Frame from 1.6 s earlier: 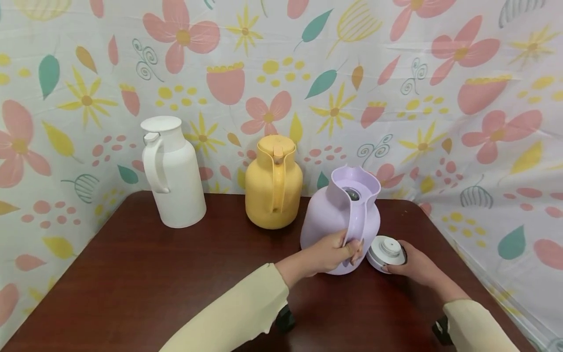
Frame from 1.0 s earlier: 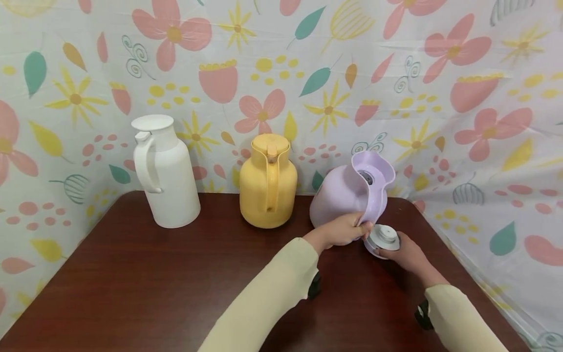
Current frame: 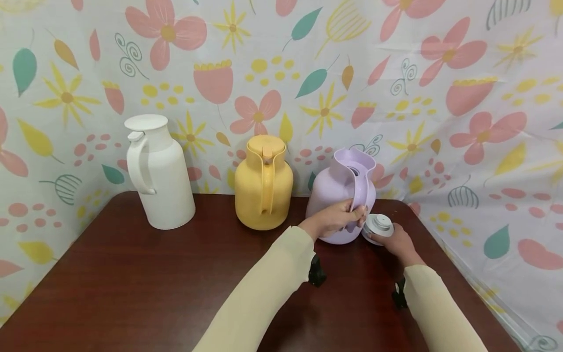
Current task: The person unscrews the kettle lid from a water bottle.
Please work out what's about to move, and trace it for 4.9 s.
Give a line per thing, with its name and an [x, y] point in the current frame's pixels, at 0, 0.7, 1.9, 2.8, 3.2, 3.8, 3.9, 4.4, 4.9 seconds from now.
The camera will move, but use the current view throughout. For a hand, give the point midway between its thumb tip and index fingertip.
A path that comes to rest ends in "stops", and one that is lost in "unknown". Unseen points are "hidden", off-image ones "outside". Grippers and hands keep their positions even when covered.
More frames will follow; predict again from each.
white and purple kettle lid: [378, 228] [377, 223] [377, 211] stops
left hand: [373, 215] [371, 208] [377, 203] [379, 205] [358, 211] [250, 184] [235, 165] [234, 152] [248, 163]
right hand: [390, 231] [389, 226] [388, 216] [386, 216] [394, 214] [410, 165] [393, 153] [323, 148] [303, 160]

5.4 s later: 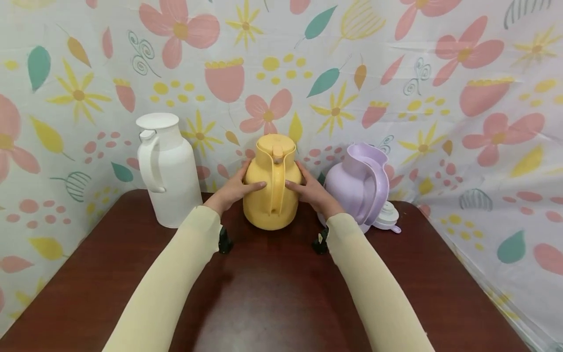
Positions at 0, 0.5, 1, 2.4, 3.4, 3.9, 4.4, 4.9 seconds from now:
yellow thermos kettle: [272, 188] [265, 188] [256, 191] [253, 223] [262, 259] stops
yellow kettle lid: [275, 145] [269, 146] [260, 147] [255, 173] [264, 204] stops
left hand: [267, 169] [259, 169] [251, 172] [242, 203] [248, 238] [245, 236] [282, 254] [292, 271]
right hand: [301, 171] [293, 170] [286, 173] [285, 203] [295, 239] [297, 242] stops

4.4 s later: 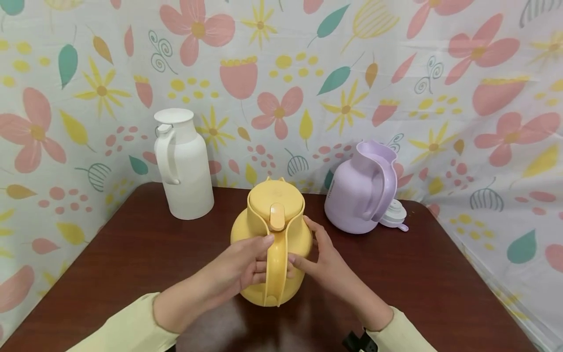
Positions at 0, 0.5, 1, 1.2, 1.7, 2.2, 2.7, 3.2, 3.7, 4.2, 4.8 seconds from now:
left hand: [292, 245] [301, 260] [299, 260] [300, 263] [301, 265] stops
right hand: [307, 236] [307, 237] [310, 200] [295, 199] [283, 200] [282, 201] [284, 202] [290, 201] [297, 191] [291, 194] [287, 199]

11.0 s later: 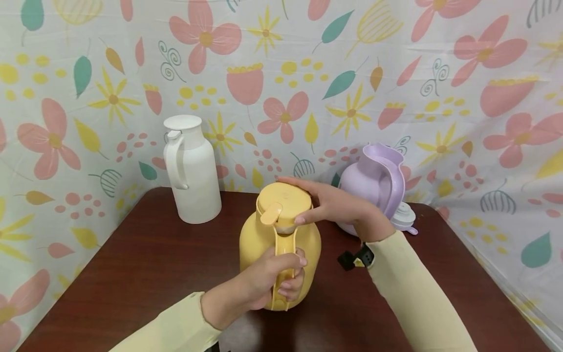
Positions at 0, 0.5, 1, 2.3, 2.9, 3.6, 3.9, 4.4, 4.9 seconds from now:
right hand: [292, 199] [296, 197] [301, 194] [302, 178] [301, 198] [300, 193] [300, 192] [311, 175] [295, 199]

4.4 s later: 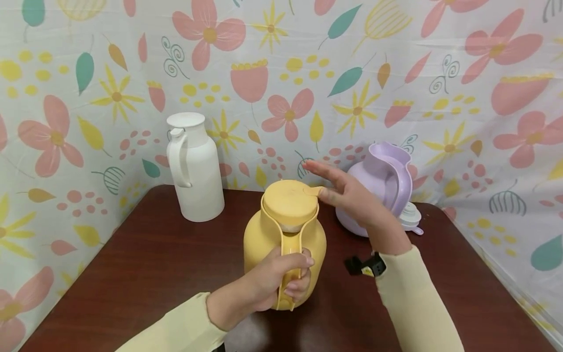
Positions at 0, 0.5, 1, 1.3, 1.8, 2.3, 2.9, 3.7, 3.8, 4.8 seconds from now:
right hand: [316, 175] [300, 199] [300, 199] [299, 199] [314, 179] [299, 197] [297, 198] [308, 185] [311, 179] [305, 197]

